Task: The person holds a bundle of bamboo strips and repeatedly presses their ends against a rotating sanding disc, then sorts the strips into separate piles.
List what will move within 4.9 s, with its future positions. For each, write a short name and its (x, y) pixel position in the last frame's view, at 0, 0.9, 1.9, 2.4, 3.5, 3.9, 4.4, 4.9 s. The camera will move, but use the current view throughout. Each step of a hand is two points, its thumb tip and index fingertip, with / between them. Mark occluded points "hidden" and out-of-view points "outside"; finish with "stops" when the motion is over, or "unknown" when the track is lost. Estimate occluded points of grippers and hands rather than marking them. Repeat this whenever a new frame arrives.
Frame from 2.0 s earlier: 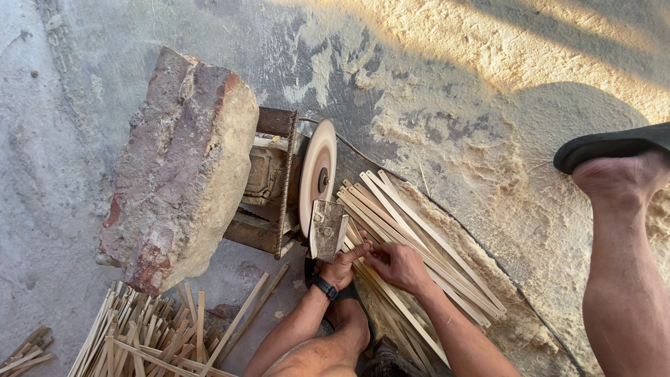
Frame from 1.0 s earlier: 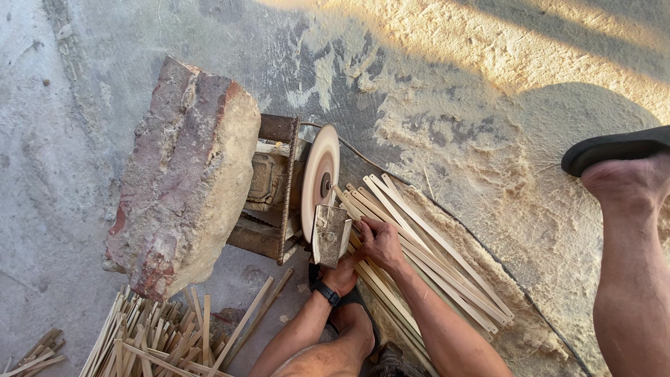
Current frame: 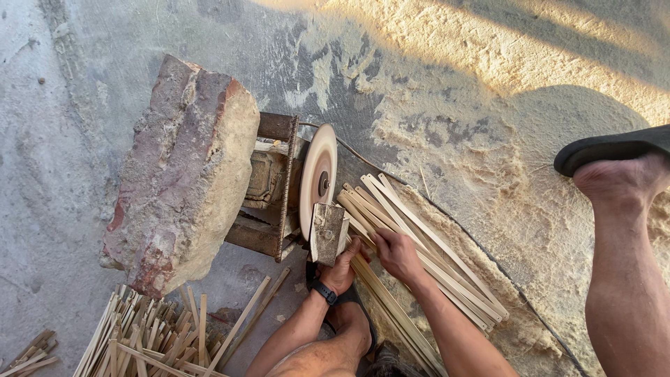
small bundle of bamboo strips: (394, 312) (390, 305) (385, 302) (392, 307) (387, 305) stops
left hand: (357, 245)/(362, 244) (360, 248)/(357, 232) (355, 245)/(352, 230) (353, 243)/(353, 237) (357, 247)/(355, 241) (354, 243)/(357, 237) (357, 245)/(358, 235) (355, 245)/(353, 232)
right hand: (374, 236)/(371, 239) (372, 233)/(379, 224) (356, 220)/(359, 211) (373, 245)/(371, 246) (365, 250)/(369, 241) (364, 230)/(359, 236) (363, 223)/(365, 216) (370, 254)/(369, 255)

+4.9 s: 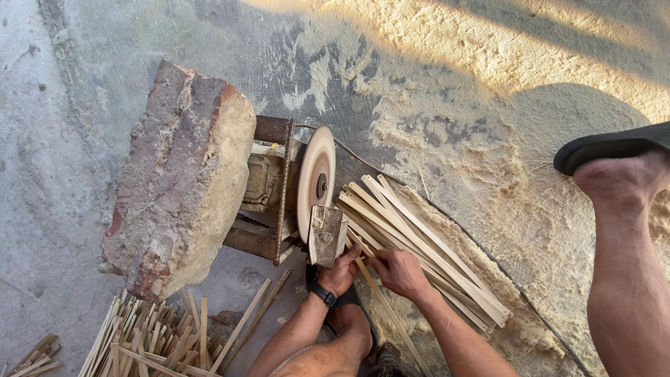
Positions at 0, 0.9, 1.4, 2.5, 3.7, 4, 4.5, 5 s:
bundle of sanded bamboo strips: (426, 250) (426, 250) (426, 250) (426, 250) (414, 261) (412, 266) (469, 275) (491, 341)
left hand: (356, 248)/(355, 235) (354, 243)/(361, 239) (364, 246)/(373, 242) (358, 245)/(366, 240) (392, 254)/(394, 241) (401, 250)/(399, 237) (476, 277)/(470, 243) (427, 370)/(420, 301)
right hand: (371, 257)/(370, 258) (357, 225)/(358, 216) (372, 255)/(378, 255) (366, 224)/(367, 222) (405, 268)/(417, 245) (407, 275)/(417, 252) (424, 260)/(433, 226) (426, 303)/(417, 276)

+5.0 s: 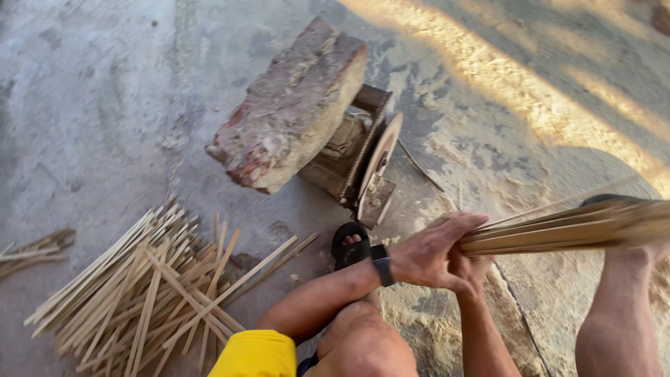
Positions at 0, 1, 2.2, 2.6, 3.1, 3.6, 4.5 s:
bundle of sanded bamboo strips: (544, 230) (226, 133) (238, 137) stops
thick bundle of bamboo strips: hidden hidden (239, 287) (239, 287) (239, 287) (245, 305) (258, 314)
left hand: (465, 294)/(478, 220) (255, 179)/(244, 184) (190, 319)/(171, 307) (201, 292)/(158, 256) (202, 288)/(181, 268) (259, 301)/(237, 281) (269, 325)/(252, 299)
right hand: (468, 244)/(460, 227) (425, 250)/(422, 248) (448, 279)/(454, 281) (448, 287)/(455, 290) (445, 285)/(453, 289) (442, 288)/(449, 291) (453, 297)/(455, 301)

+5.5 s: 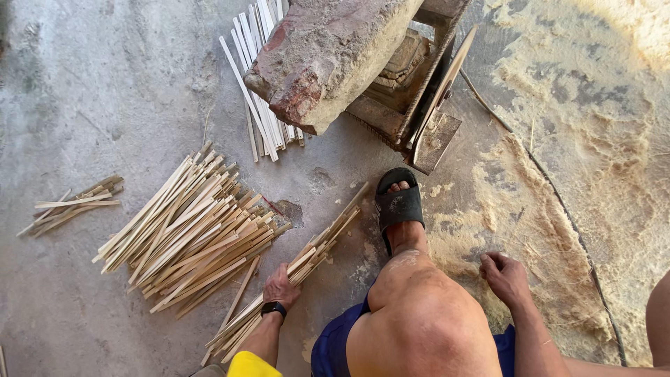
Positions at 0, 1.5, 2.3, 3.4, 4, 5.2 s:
thick bundle of bamboo strips: (291, 276) (557, 168) (532, 191) (456, 242) stops
single bamboo strip: hidden hidden hidden hidden (495, 180) (515, 178)
left hand: (299, 283)/(287, 266) (627, 241)/(638, 182) (611, 237)/(617, 187) (439, 177)/(438, 179) stops
right hand: (483, 257)/(483, 259) (543, 214)/(567, 161) (495, 211)/(518, 183) (464, 191)/(464, 189) (463, 157)/(452, 160) (463, 187)/(476, 178)

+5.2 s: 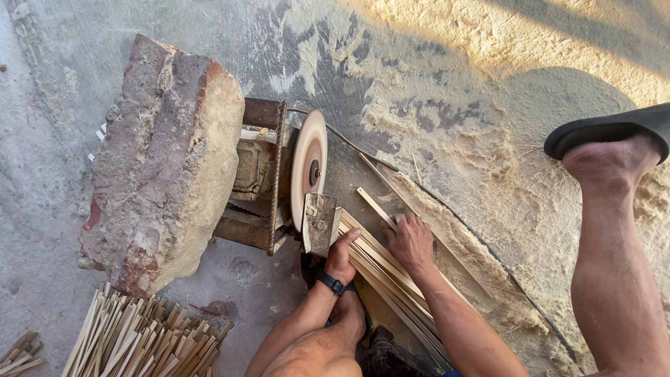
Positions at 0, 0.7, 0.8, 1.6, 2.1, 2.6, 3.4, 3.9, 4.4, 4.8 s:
right hand: (385, 232)/(397, 218) (348, 209)/(348, 199) (356, 212)/(355, 206) (381, 220)/(378, 221) (345, 209)/(343, 199) (357, 209)/(358, 199) (373, 221)/(371, 222) (352, 213)/(353, 209) (373, 215)/(375, 208) (366, 218)/(366, 214)

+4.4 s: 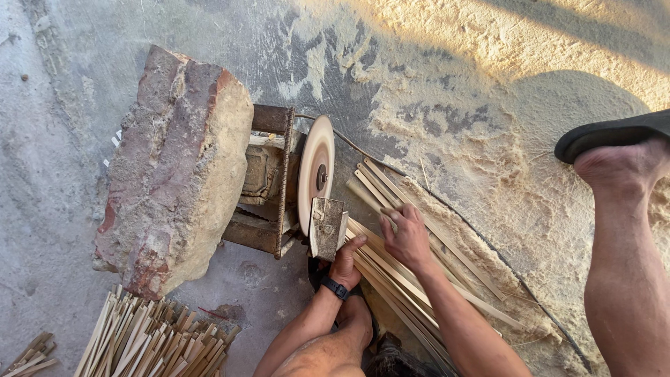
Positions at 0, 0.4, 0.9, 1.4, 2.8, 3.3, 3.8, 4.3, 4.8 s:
right hand: (381, 218)/(383, 211) (373, 220)/(373, 216) (359, 211)/(361, 206) (374, 231)/(377, 222) (360, 217)/(362, 207) (378, 244)/(377, 241) (357, 211)/(354, 205) (357, 214)/(355, 205) (376, 220)/(372, 217)

